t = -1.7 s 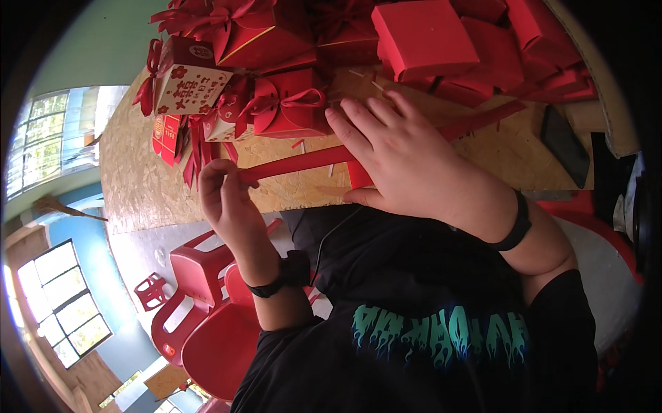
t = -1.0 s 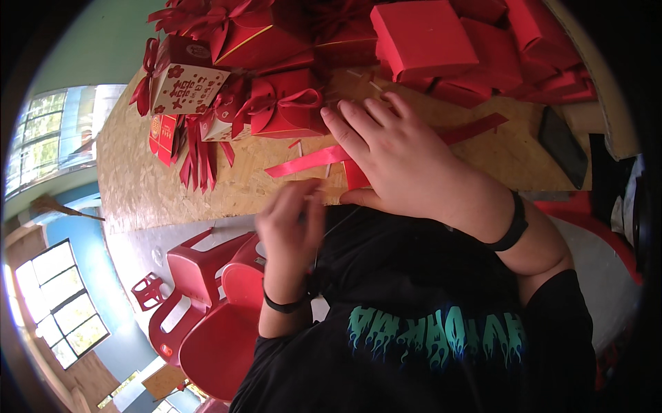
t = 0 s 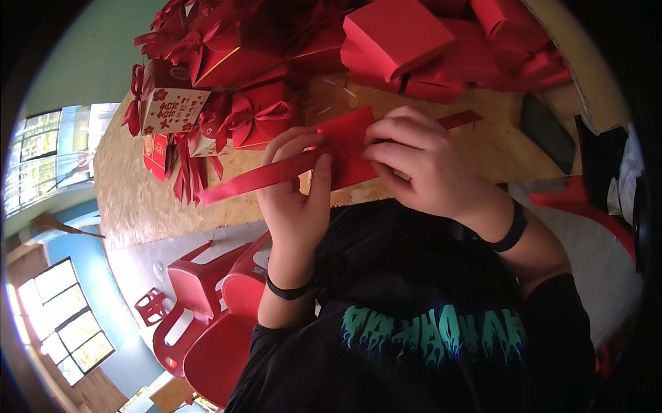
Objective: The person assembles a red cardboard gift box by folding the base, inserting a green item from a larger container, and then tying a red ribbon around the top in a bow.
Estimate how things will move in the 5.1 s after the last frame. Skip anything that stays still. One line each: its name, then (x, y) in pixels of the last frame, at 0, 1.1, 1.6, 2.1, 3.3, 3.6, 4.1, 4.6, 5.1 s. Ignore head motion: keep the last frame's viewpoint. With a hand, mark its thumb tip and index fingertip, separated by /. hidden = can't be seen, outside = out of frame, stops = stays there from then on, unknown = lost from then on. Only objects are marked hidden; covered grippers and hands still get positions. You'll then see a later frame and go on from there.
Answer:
small red cardboard gift box: (348, 149) (362, 155) (358, 158) (360, 155) (357, 150) (359, 151) (353, 159) (351, 159) (345, 158)
red satin ribbon: (313, 158) (351, 140) (355, 142) (348, 138) (324, 125) (328, 136) (342, 146) (341, 139) (332, 137)
left hand: (327, 159)/(317, 138) (346, 145)/(359, 108) (338, 137)/(356, 105) (332, 130)/(354, 106) (354, 164)/(364, 160) (338, 146)/(366, 138) (314, 132)/(357, 123) (295, 117)/(347, 121) (295, 115)/(319, 104)
right hand: (380, 165)/(375, 155) (409, 156)/(406, 134) (428, 150)/(434, 127) (392, 160)/(384, 155) (345, 154)/(317, 108) (339, 171)/(303, 107) (373, 134)/(364, 119) (372, 160)/(357, 121) (356, 157)/(346, 142)

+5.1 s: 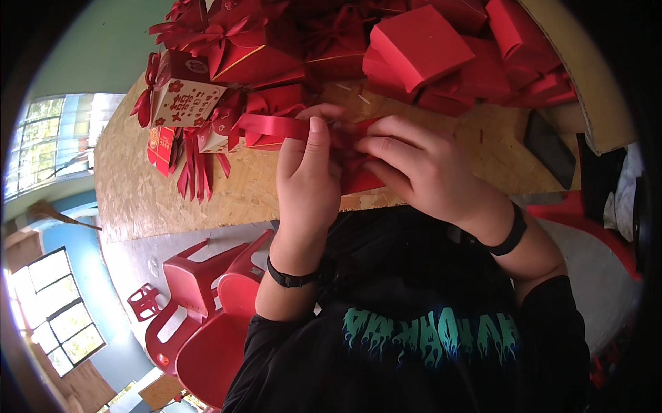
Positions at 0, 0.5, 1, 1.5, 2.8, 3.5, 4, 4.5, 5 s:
red satin ribbon: (348, 141) (357, 145) (365, 145) (358, 157) (360, 158) (366, 160) stops
left hand: (312, 118)/(337, 109) (340, 158)/(288, 97) (375, 176)/(362, 149) (347, 165)/(335, 169) (301, 164)/(299, 158) (313, 191)/(299, 171) (372, 189)/(357, 157) (335, 169)/(329, 157) (302, 170)/(296, 175)
right hand: (370, 163)/(362, 148) (379, 158)/(371, 133) (382, 149)/(370, 132) (373, 153)/(365, 142) (386, 153)/(388, 142) (398, 148)/(408, 138) (394, 160)/(389, 142) (383, 154)/(385, 142) (388, 152)/(391, 140)

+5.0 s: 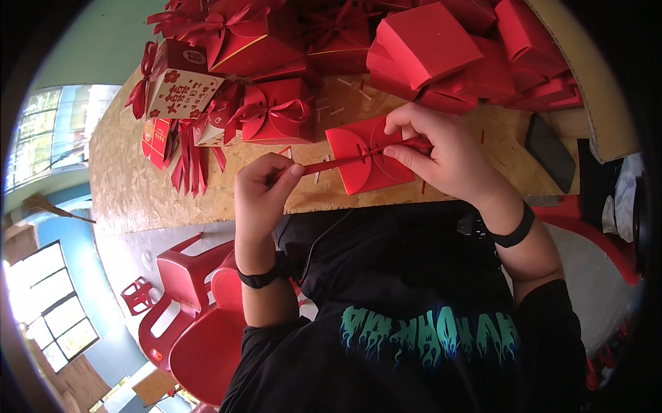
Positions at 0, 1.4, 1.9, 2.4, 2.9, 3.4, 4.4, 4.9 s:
left hand: (300, 166)/(294, 170) (302, 157)/(296, 157) (357, 153)/(332, 152) (381, 167)/(342, 154) (386, 176)/(349, 159) (386, 176)/(352, 156) (384, 171)/(339, 163) (380, 171)/(339, 163)
right hand: (390, 150)/(393, 138) (392, 151)/(419, 157) (421, 151)/(395, 169) (408, 138)/(363, 145) (408, 153)/(363, 162) (405, 153)/(365, 162) (435, 135)/(409, 139) (415, 170)/(384, 173)

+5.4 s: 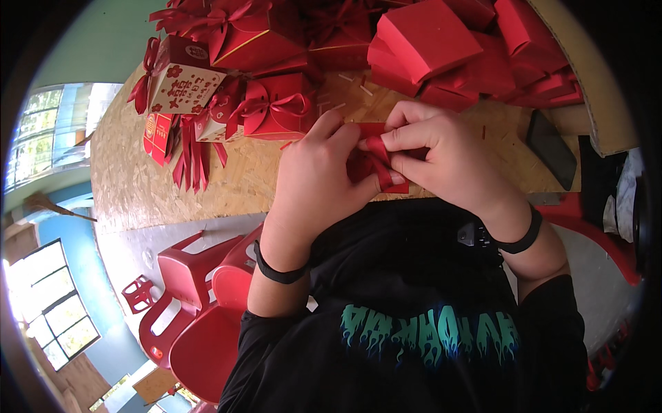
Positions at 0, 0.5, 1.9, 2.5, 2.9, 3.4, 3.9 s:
red satin ribbon: (376, 156) (377, 173) (374, 155) (381, 157) (377, 157) (380, 159) (383, 160)
left hand: (384, 175)/(354, 149) (386, 177)/(370, 158) (345, 161)/(354, 154) (346, 163)/(357, 156) (347, 160)/(358, 156) (348, 162)/(357, 157) (353, 168)/(361, 160)
right hand: (393, 158)/(380, 151) (388, 173)/(392, 166) (398, 163)/(415, 161) (394, 164)/(422, 162) (402, 162)/(429, 162) (403, 165)/(431, 162) (406, 162)/(434, 159)

